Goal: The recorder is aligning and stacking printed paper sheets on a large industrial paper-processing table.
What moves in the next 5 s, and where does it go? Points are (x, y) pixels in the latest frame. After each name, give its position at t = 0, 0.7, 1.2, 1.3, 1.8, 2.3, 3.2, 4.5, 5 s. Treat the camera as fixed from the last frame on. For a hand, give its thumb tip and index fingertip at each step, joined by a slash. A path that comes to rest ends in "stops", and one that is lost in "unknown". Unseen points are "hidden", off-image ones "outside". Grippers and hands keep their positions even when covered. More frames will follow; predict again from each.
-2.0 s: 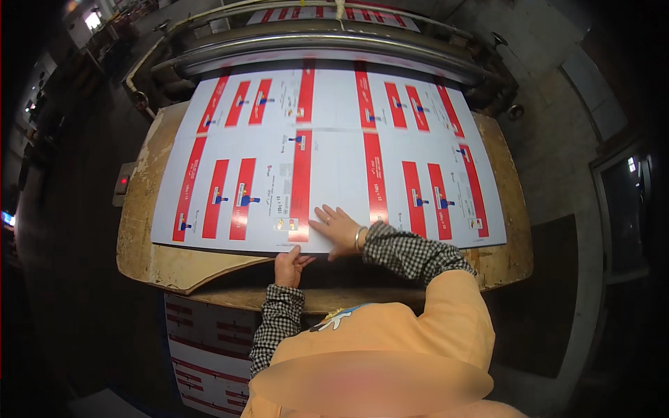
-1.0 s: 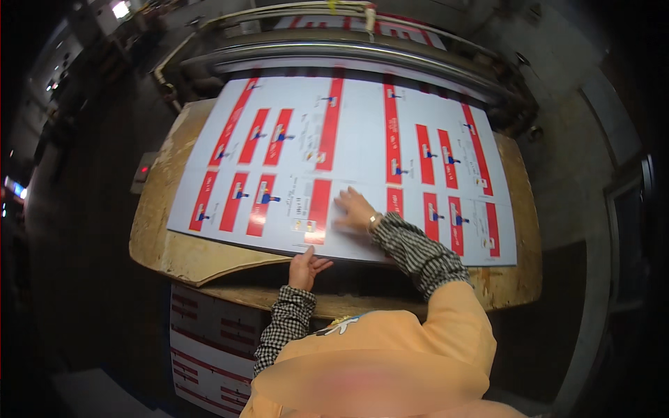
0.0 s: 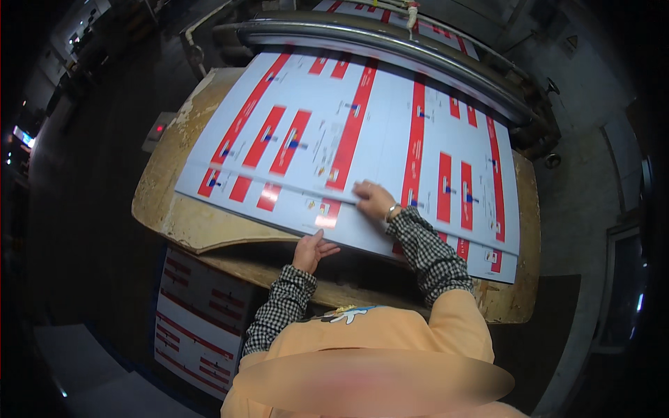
red and white printed sheet: (350, 225) (381, 142) (389, 119) (389, 112) hidden hidden hidden hidden hidden
red and white printed sheet: hidden hidden (355, 212) (355, 212) (379, 143) (385, 129) hidden hidden hidden
red and white printed sheet: hidden hidden hidden hidden hidden (350, 228) (379, 141) hidden hidden
red and white printed sheet: hidden hidden hidden hidden hidden hidden hidden (382, 141) (386, 106)
right hand: (358, 208)/(355, 196) (361, 225)/(353, 215) (357, 203)/(357, 192) (354, 206)/(356, 187) (360, 226)/(352, 215) (356, 216)/(349, 206) (353, 237)/(344, 227) (355, 241)/(348, 229) (348, 238)/(345, 206)

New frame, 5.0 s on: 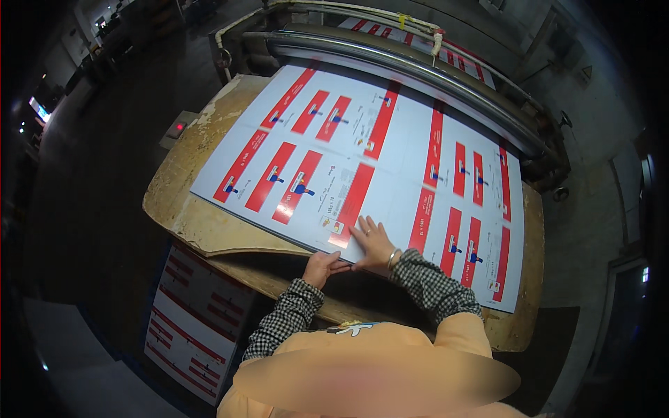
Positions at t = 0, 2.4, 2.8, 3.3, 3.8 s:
red and white printed sheet: hidden (396, 158) (407, 128) hidden hidden
red and white printed sheet: hidden hidden (386, 204) (398, 160) (398, 160)
left hand: (337, 252)/(343, 251) (330, 245)/(343, 245) (338, 246)/(343, 245) (349, 256)/(352, 250) (350, 260)/(348, 243)
right hand: (357, 256)/(357, 224) (366, 250)/(360, 240) (360, 249)/(360, 214) (381, 235)/(376, 232) (372, 244)/(368, 236)

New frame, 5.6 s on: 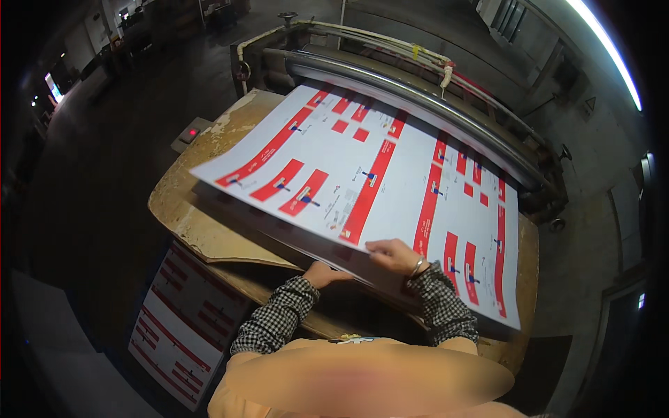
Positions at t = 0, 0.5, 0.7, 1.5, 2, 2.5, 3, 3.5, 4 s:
red and white printed sheet: (400, 188) (403, 182) (413, 162) hidden hidden hidden hidden hidden hidden
red and white printed sheet: hidden hidden (370, 253) (404, 186) (411, 158) hidden hidden hidden hidden
red and white printed sheet: hidden hidden hidden hidden (389, 226) (402, 186) (409, 167) hidden hidden
red and white printed sheet: hidden hidden hidden hidden hidden hidden (366, 253) (403, 188) (404, 186)
right hand: (372, 258)/(369, 252) (368, 262)/(368, 251) (366, 250)/(371, 234) (370, 266)/(367, 256) (355, 276)/(355, 241) (374, 256)/(368, 245) (366, 246)/(372, 234) (369, 262)/(365, 251) (366, 266)/(362, 257)

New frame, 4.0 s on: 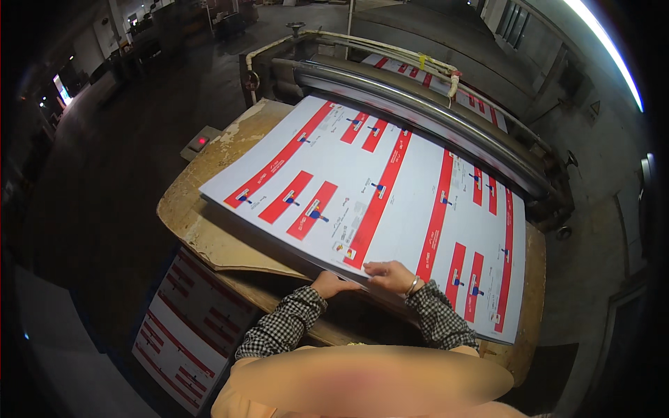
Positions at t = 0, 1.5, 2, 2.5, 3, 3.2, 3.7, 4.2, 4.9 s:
red and white printed sheet: hidden (388, 246) (410, 199) (418, 185) hidden hidden hidden hidden hidden
red and white printed sheet: hidden hidden hidden (373, 271) (410, 203) (408, 201) (414, 181) hidden hidden
red and white printed sheet: hidden hidden hidden hidden hidden hidden (373, 272) (406, 203) (409, 186)
right hand: (371, 277)/(367, 268) (369, 262)/(375, 241) (377, 265)/(371, 254) (376, 255)/(378, 246) (368, 277)/(364, 256) (376, 264)/(372, 257) (375, 255)/(380, 244) (369, 277)/(365, 256) (376, 253)/(379, 241)

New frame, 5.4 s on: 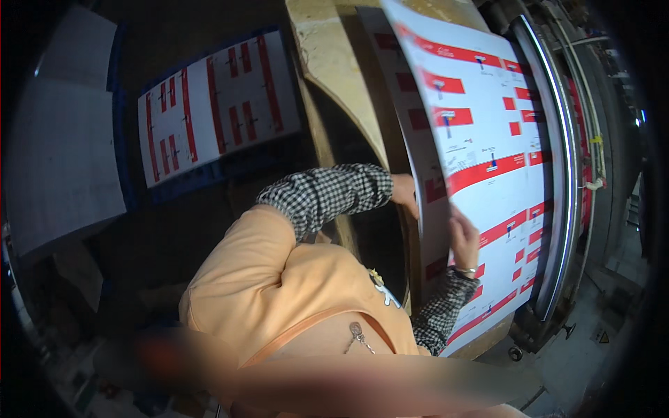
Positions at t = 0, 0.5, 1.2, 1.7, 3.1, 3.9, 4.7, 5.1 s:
red and white printed sheet: hidden hidden hidden hidden (428, 211) (503, 207) (513, 225) hidden
left hand: (416, 217)/(424, 204) (417, 218)/(414, 204) (405, 211)/(412, 202) (406, 212)/(416, 199) (405, 212)/(416, 199) (402, 212)/(406, 207) (330, 243)/(326, 238) (211, 188)/(214, 186)
right hand: (451, 221)/(450, 209) (437, 218)/(441, 208) (447, 220)/(450, 209) (424, 215)/(429, 206) (438, 203)/(449, 197) (423, 230)/(430, 214) (400, 222)/(405, 219) (265, 150)/(265, 148)

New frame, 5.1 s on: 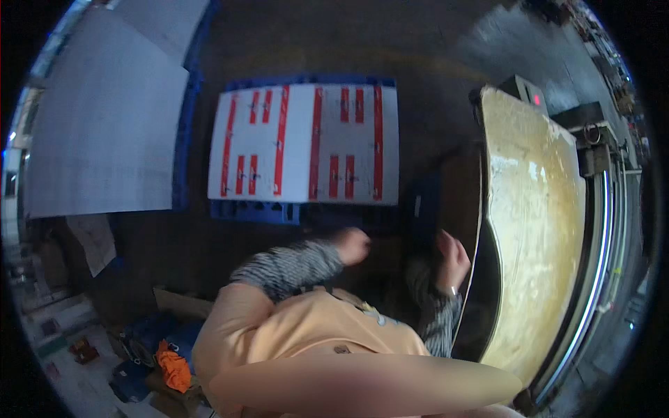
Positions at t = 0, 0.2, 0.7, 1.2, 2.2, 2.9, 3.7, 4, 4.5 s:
stack of red and white printed sheets: (301, 143) (301, 143) (301, 143) (301, 145) (310, 149) (313, 145) (298, 147) (310, 147) (314, 138)
left hand: (365, 248)/(364, 245) (263, 216)/(261, 216) (268, 229)/(267, 231) (276, 222)/(277, 224) (288, 205)/(293, 212) (283, 195)/(287, 194) (208, 195)/(211, 195) (217, 189)/(220, 189) (252, 169)/(244, 168)
right hand: (451, 239)/(445, 233) (368, 215)/(368, 213) (380, 225)/(388, 229) (406, 216)/(414, 221) (420, 195)/(426, 200) (430, 205)/(435, 204) (409, 191)/(416, 197) (412, 196)/(408, 199) (397, 191)/(403, 194)

